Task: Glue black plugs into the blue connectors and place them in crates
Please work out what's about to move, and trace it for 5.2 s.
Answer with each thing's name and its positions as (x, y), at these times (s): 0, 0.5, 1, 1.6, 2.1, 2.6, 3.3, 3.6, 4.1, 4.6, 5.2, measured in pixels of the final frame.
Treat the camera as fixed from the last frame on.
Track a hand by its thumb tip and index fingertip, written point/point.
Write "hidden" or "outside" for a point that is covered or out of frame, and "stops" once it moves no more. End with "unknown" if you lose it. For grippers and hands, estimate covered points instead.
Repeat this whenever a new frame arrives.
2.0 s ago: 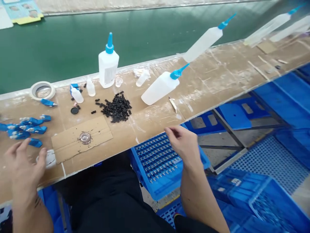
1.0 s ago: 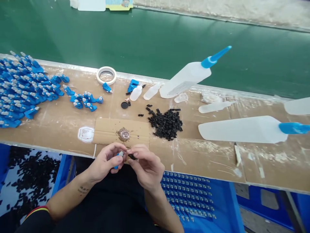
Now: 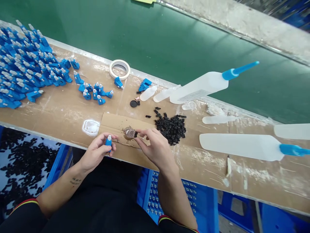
blue connector with white tip: (108, 143) (111, 143) (131, 149) (128, 149) (131, 152) (128, 153) (128, 161) (129, 168) (156, 194) (198, 217) hidden
small black plug: (136, 135) (134, 135) (145, 152) (134, 152) hidden hidden hidden hidden hidden hidden hidden
left hand: (113, 146)/(114, 138) (111, 141)/(112, 134) (130, 152)/(132, 140) (130, 154)/(128, 146) (133, 156)/(134, 151) (130, 161)/(134, 149) (129, 166)/(128, 162) (128, 170)/(126, 169) (150, 200)/(157, 188) (139, 176)/(147, 176) (138, 175)/(144, 175)
right hand: (138, 137)/(140, 137) (136, 136)/(135, 139) (143, 156)/(148, 153) (135, 155)/(131, 156) (137, 158)/(136, 166) (132, 154)/(133, 147) (132, 163)/(134, 157) (136, 166)/(131, 163) (167, 200)/(158, 198) (193, 214)/(196, 218) (199, 215)/(202, 218)

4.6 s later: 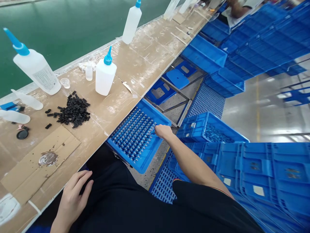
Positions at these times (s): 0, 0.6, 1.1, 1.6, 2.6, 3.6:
large glue bottle with blue nozzle: (105, 77) (105, 77) (104, 83) (92, 111) (62, 136) hidden
left hand: (89, 181)/(92, 173) (84, 184)/(87, 177) (42, 207)/(44, 204) (27, 213)/(26, 209) (26, 217)/(27, 212) outside
right hand: (153, 132)/(156, 131) (152, 130)/(155, 129) (99, 97)/(106, 84) (96, 115)/(96, 103) (80, 124)/(73, 122) unknown

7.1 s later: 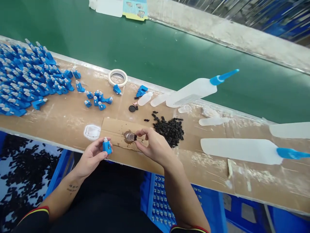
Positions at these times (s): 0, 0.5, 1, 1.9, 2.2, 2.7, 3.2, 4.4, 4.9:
blue connector with white tip: (107, 147) (106, 147) (127, 146) (129, 151) (128, 151) (130, 157) (133, 164) outside (202, 220)
small black plug: (135, 137) (134, 137) (146, 145) (134, 151) (133, 153) hidden hidden hidden hidden
left hand: (108, 151)/(109, 139) (107, 152)/(107, 137) (129, 152)/(128, 141) (137, 162)/(132, 146) (137, 160)/(133, 148) (132, 163)/(134, 151) (137, 171)/(141, 160) (158, 199)/(174, 189) (142, 186)/(151, 184)
right hand: (139, 141)/(138, 135) (137, 140)/(137, 135) (145, 149)/(163, 145) (135, 156)/(148, 153) (137, 158)/(134, 159) (137, 160)/(140, 145) (139, 168)/(141, 159) outside (200, 222)/(205, 227)

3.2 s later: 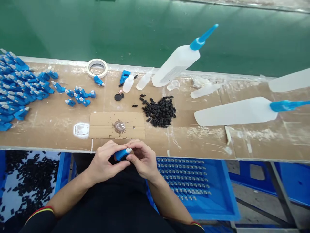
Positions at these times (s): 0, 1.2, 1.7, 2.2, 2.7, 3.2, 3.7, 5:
blue connector with white tip: (122, 154) (234, 208) (210, 191) hidden hidden hidden hidden hidden
blue connector with white tip: (70, 102) hidden hidden hidden (72, 104) (114, 153) (116, 155) (98, 146)
small black plug: hidden hidden hidden hidden hidden (151, 145) (130, 149) (123, 128)
left hand: (128, 160)/(129, 148) (158, 181)/(171, 168) (139, 172)/(148, 168) unknown
right hand: (128, 156)/(128, 148) (235, 209)/(229, 209) (207, 193)/(213, 197) (184, 129)/(179, 127) (169, 123)/(167, 124) (155, 145)/(153, 144) (133, 149)/(135, 149) (124, 131)/(125, 126)

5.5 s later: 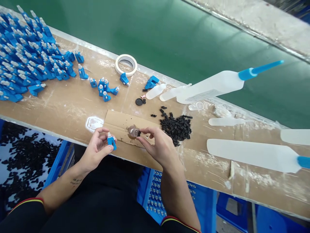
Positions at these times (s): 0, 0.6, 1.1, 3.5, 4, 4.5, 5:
blue connector with white tip: (111, 142) (133, 149) (128, 146) hidden hidden hidden hidden
small black plug: (139, 133) (140, 152) hidden hidden hidden hidden hidden
blue connector with white tip: (101, 91) (101, 91) (101, 91) hidden hidden (127, 158) (126, 154)
small black plug: hidden hidden hidden hidden (182, 143) (172, 163) (139, 154)
left hand: (113, 146)/(108, 132) (138, 159)/(132, 143) (134, 155)/(130, 143) (117, 94)/(114, 84) (99, 94)/(100, 89) (142, 153)/(140, 147) (143, 157)/(136, 157)
right hand: (139, 137)/(142, 131) (138, 156)/(142, 154) (135, 157)/(128, 150) (229, 184)/(217, 178) (186, 145)/(182, 144) (177, 164)/(168, 158) (139, 159)/(140, 158)

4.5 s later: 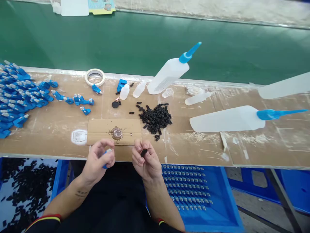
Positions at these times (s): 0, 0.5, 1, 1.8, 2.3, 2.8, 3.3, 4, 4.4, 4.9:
blue connector with white tip: (105, 160) (106, 157) (105, 158) (91, 155) (85, 154) (89, 149) (110, 153) (99, 152) (93, 147) (89, 148)
small black plug: (144, 153) (117, 153) (128, 145) (120, 135) (120, 135) (128, 137) (121, 152) (126, 149) (120, 136) (118, 135)
left hand: (113, 152)/(113, 147) (118, 155)/(116, 157) (109, 142)/(115, 148) (90, 150)/(87, 140) (88, 148)/(88, 143) (95, 156)/(91, 139) (119, 166)/(115, 142) (107, 154)/(107, 154) (97, 152)/(97, 139) (94, 152)/(92, 141)
right hand: (145, 153)/(142, 150) (119, 158)/(115, 157) (128, 147)/(133, 141) (120, 139)/(120, 132) (120, 139)/(120, 131) (128, 140)/(139, 132) (123, 155)/(135, 146) (125, 150)/(134, 139) (121, 140)/(123, 134) (120, 138)/(118, 132)

